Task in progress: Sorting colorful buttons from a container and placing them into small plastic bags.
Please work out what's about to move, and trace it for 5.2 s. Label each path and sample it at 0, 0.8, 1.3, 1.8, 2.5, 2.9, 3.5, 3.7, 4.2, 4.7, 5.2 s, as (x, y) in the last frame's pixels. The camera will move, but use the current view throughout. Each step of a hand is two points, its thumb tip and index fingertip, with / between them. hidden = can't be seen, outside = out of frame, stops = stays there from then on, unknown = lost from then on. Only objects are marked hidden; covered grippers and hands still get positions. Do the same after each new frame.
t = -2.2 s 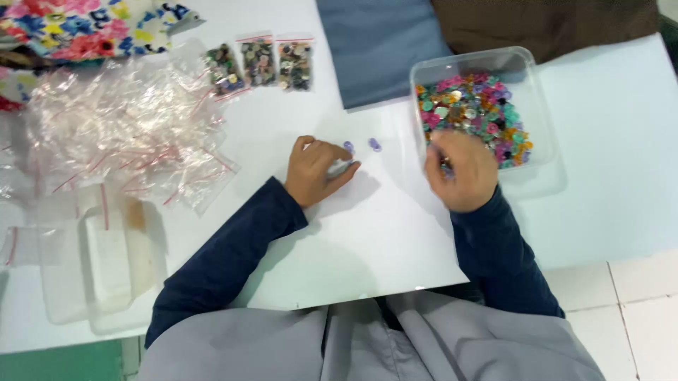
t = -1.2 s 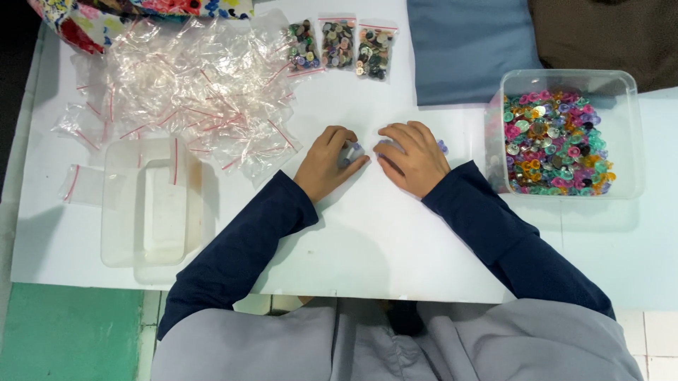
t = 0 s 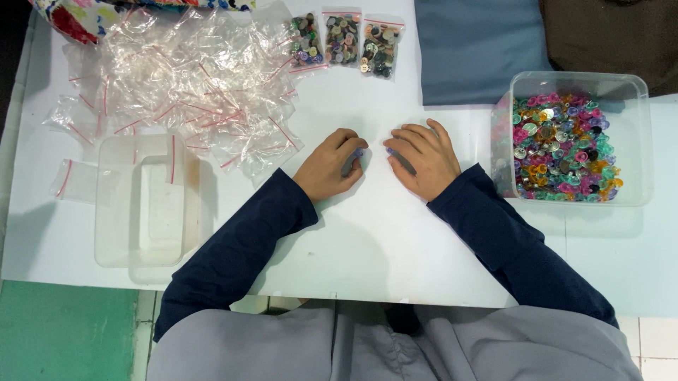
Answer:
left hand: (355, 161)/(366, 145) (359, 158)/(366, 146) (361, 161)/(367, 144) (362, 161)/(368, 144) (506, 164)/(528, 129) (509, 162)/(525, 138) (531, 139)/(545, 124) (536, 136)/(555, 117) (560, 133)/(582, 87) (562, 134)/(549, 124) (562, 139)/(553, 130)
right hand: (388, 156)/(386, 143) (389, 153)/(389, 141) (411, 155)/(416, 134) (419, 156)/(425, 134) (536, 155)/(541, 127) (514, 176)/(529, 123) (553, 131)/(555, 110) (563, 122)/(559, 105) (578, 118)/(571, 98) (569, 117)/(547, 152) (575, 113)/(552, 153)

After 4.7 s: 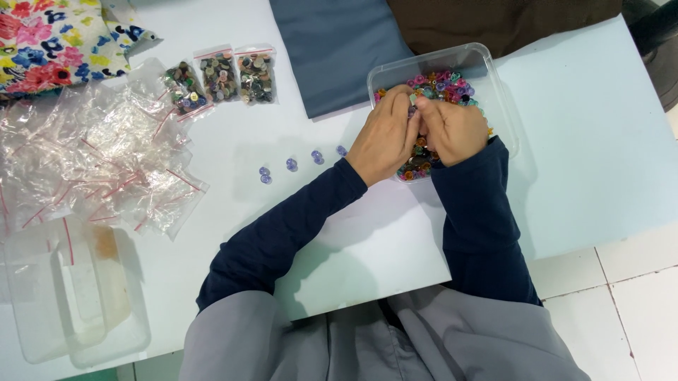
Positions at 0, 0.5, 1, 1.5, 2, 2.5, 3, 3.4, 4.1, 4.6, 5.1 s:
small clear zip bag with red seal: hidden hidden hidden hidden hidden hidden hidden hidden hidden (185, 197) (252, 209)
pair of purple buttons: hidden hidden (410, 109) (382, 108) (220, 181) (238, 191) (232, 185) (218, 189) hidden hidden (219, 188)
left hand: (420, 115)/(411, 107) (420, 119)/(412, 113) (412, 110)/(414, 111) (390, 112)/(375, 108) (226, 179)/(212, 181) (246, 194)/(236, 190) (237, 190)/(229, 180) (222, 198)/(208, 179) (175, 205)/(161, 185) (142, 218)/(135, 191) (251, 195)/(265, 184)
right hand: (421, 98)/(421, 132) (426, 92)/(428, 131) (431, 101)/(421, 100) (408, 111)/(408, 99) (307, 220)/(302, 216) (243, 186)/(240, 181) (232, 186)/(229, 177) (223, 193)/(221, 180) (191, 203)/(188, 192) (208, 197)/(187, 199) (275, 192)/(257, 192)

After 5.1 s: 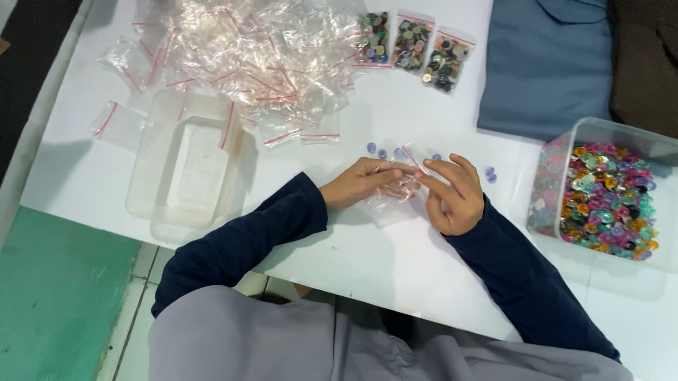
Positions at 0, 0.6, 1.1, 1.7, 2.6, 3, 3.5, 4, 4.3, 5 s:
small clear zip bag with red seal: (396, 185) (421, 179) (416, 161) (412, 139) (418, 162) (403, 185) (394, 194) (396, 196) (398, 198) (397, 201)
left hand: (402, 173)/(417, 169) (405, 186)/(421, 174) (393, 168)/(405, 158) (401, 177)/(407, 158) (405, 203)/(415, 168) (395, 165)/(410, 167) (405, 178)/(406, 181) (399, 174)/(401, 187) (405, 179)/(416, 170) (406, 189)/(420, 175)
right hand: (432, 184)/(416, 174) (447, 164)/(453, 152) (404, 182)/(417, 178) (431, 168)/(427, 175) (431, 170)/(428, 176) (419, 177)/(423, 167) (418, 177)/(419, 168) (420, 179)/(421, 177) (418, 181)/(420, 180) (416, 186)/(414, 184)

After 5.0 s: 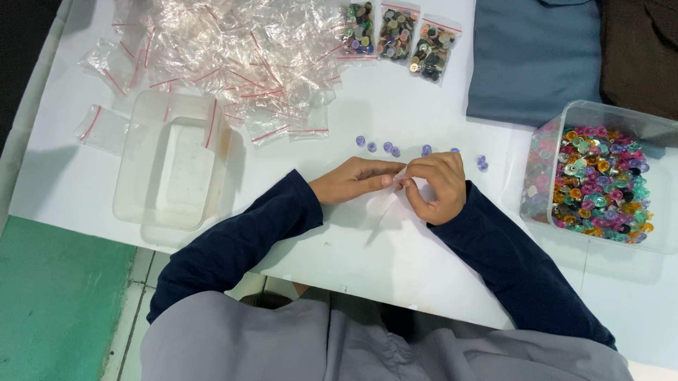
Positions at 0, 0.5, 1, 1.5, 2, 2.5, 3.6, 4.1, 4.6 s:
small clear zip bag with red seal: (386, 193) (385, 194) (358, 165) (357, 165) (372, 186) (380, 197) (370, 178) (401, 170) (403, 157)
pair of purple buttons: (391, 149) (391, 149) (391, 149) (404, 151) (418, 152) (371, 201) hidden hidden hidden
pair of purple buttons: (366, 144) (366, 144) (366, 144) (366, 144) (366, 144) (366, 144) (407, 123) (429, 149) hidden
left hand: (393, 180)/(409, 165) (396, 178)/(408, 179) (353, 133)/(388, 152) (360, 130)/(389, 154) (388, 162)/(398, 177) (394, 186)/(409, 183) (376, 157)/(390, 172) (417, 153)/(431, 167) (405, 123)/(431, 144)
right hand: (404, 176)/(402, 175) (408, 177)/(402, 179) (404, 160)/(400, 142) (393, 162)/(387, 156) (417, 155)/(420, 148) (431, 162)/(410, 151) (409, 129)/(413, 114) (436, 148)/(431, 138) (447, 159)/(442, 141)

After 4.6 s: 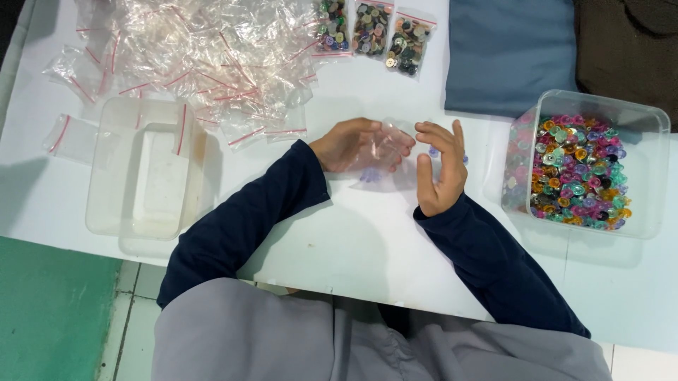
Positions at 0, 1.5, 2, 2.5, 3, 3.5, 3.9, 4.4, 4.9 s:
small clear zip bag with red seal: (381, 155) (376, 165) (377, 152) (381, 164) (383, 171) (382, 155) (382, 149) (387, 174) (386, 143)
pair of purple buttons: (465, 159) (465, 159) (465, 159) (465, 159) (465, 159) (465, 159) (440, 156) (416, 162) hidden
pair of purple buttons: (434, 151) (434, 151) (433, 152) (431, 152) (415, 163) hidden hidden hidden hidden
left hand: (381, 120)/(409, 140) (392, 139)/(401, 160) (384, 121)/(408, 148) (391, 146)/(407, 157) (400, 165)/(411, 166) (387, 134)/(409, 139) (382, 124)/(406, 138) (403, 172)/(422, 159) (368, 106)/(401, 131)
right hand: (424, 155)/(418, 137) (431, 151)/(431, 136) (431, 159)/(428, 134) (426, 154)/(426, 146) (415, 167)/(419, 148) (454, 152)/(468, 122) (440, 160)/(438, 149) (421, 165)/(421, 156) (404, 164)/(411, 142)

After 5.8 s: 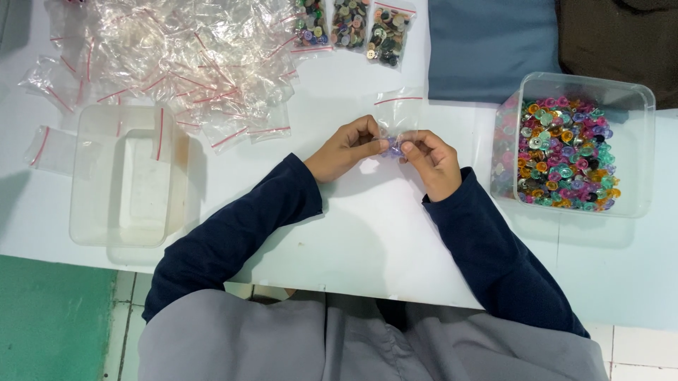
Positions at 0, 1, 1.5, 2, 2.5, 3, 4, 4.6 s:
small clear zip bag with red seal: (397, 123) (406, 122) (410, 127) (405, 130) (410, 125) (401, 123) (382, 127) (387, 134)
left hand: (386, 144)/(384, 142) (390, 157)/(389, 147) (392, 160)/(392, 148) (389, 164)/(390, 147) (390, 154)/(391, 144) (393, 162)/(387, 142) (389, 152)/(385, 138) (391, 156)/(389, 136)
right hand: (405, 144)/(401, 140) (397, 147)/(398, 142) (405, 143)/(401, 145) (395, 152)/(395, 150) (399, 148)/(400, 145) (405, 148)/(404, 139) (395, 154)/(399, 150) (394, 158)/(396, 150)

